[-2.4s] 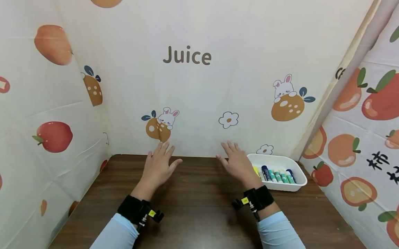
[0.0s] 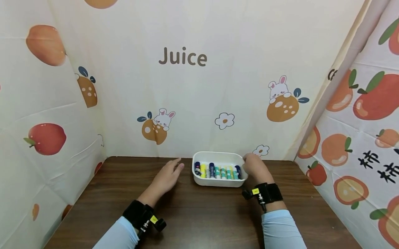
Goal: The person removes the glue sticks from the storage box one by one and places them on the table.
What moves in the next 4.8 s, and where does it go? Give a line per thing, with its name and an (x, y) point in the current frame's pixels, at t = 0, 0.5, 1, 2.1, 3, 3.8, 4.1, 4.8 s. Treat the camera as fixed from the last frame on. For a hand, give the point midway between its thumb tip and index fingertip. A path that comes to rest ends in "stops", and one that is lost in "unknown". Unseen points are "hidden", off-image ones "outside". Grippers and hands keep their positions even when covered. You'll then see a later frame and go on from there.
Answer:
white plastic storage box: (219, 170) (197, 172) (192, 174) stops
green glue stick with white cap: (229, 173) (207, 175) (201, 177) hidden (200, 176) (217, 162) (227, 164) (219, 178)
green glue stick with white cap: (223, 173) (201, 175) (196, 176) stops
green glue stick with white cap: (236, 174) (214, 175) (209, 177) hidden hidden (208, 178) stops
green glue stick with mint cap: (218, 172) (195, 175) (190, 177) stops
dark blue glue stick: (212, 170) (189, 173) (184, 175) stops
left hand: (182, 161) (172, 160) (165, 162) stops
right hand: (247, 165) (222, 167) (216, 168) (200, 172) (199, 176) (216, 158) (225, 158) (219, 172)

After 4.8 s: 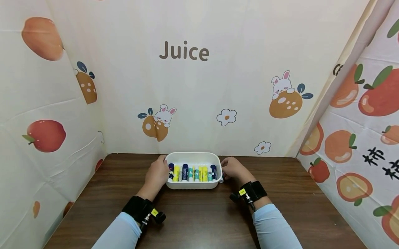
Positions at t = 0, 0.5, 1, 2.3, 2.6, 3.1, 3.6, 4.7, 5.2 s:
green glue stick with white cap: (196, 174) (196, 174) (196, 174) (196, 174) (196, 173) (196, 173) (205, 164) (229, 168) (224, 176)
right hand: (221, 169) (219, 170) (222, 162) (195, 172) (195, 174) (195, 172) (204, 160) (228, 164) (223, 170)

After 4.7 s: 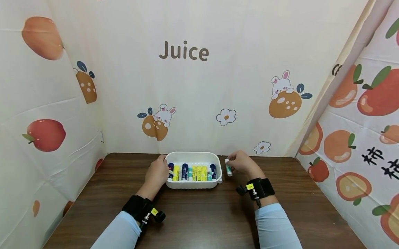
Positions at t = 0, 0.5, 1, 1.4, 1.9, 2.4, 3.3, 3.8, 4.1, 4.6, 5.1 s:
green glue stick with white cap: (229, 168) (224, 175) stops
green glue stick with white cap: (209, 175) (209, 175) (209, 175) (209, 175) (209, 175) (209, 174) (208, 172) (207, 172) (209, 167) (222, 159) (230, 165)
right hand: (227, 163) (222, 170) (222, 169) (220, 160) (207, 168) (209, 175) (206, 173) (207, 173) (208, 167) (220, 156) (229, 161)

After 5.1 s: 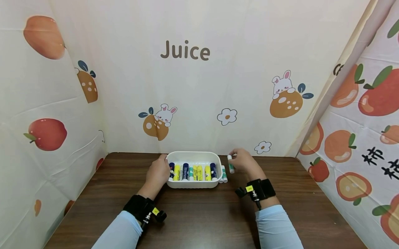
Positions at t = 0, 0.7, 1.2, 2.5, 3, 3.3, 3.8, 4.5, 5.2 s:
green glue stick with white cap: (231, 165) (229, 173) stops
green glue stick with mint cap: (191, 173) (191, 173) (191, 173) (191, 173) (191, 173) (191, 172) (191, 172) (197, 166) (224, 157)
right hand: (230, 161) (227, 169) (227, 169) (190, 165) (188, 170) (188, 172) (188, 172) (196, 160) (223, 154)

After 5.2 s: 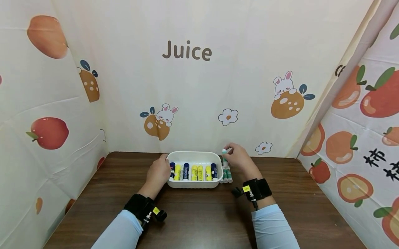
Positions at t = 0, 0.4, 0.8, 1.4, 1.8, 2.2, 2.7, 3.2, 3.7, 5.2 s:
green glue stick with mint cap: (225, 158) (234, 166) (234, 172) stops
dark blue glue stick: (186, 172) (186, 172) (186, 172) (186, 172) (186, 172) (186, 172) (186, 172) (186, 172) (187, 171) (228, 156)
right hand: (224, 154) (234, 163) (233, 168) (232, 168) (226, 160) (212, 160) (188, 163) (184, 167) (183, 170) (227, 154)

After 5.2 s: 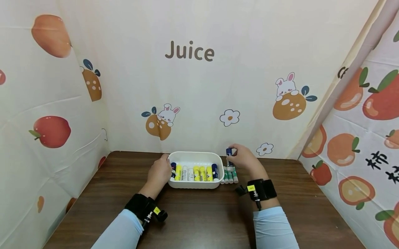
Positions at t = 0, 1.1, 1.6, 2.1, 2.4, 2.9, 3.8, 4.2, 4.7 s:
dark blue glue stick: (229, 157) (239, 172) stops
right hand: (228, 155) (236, 169) (237, 168) (239, 167) (232, 157) (202, 166) (198, 172) (198, 171) (200, 167)

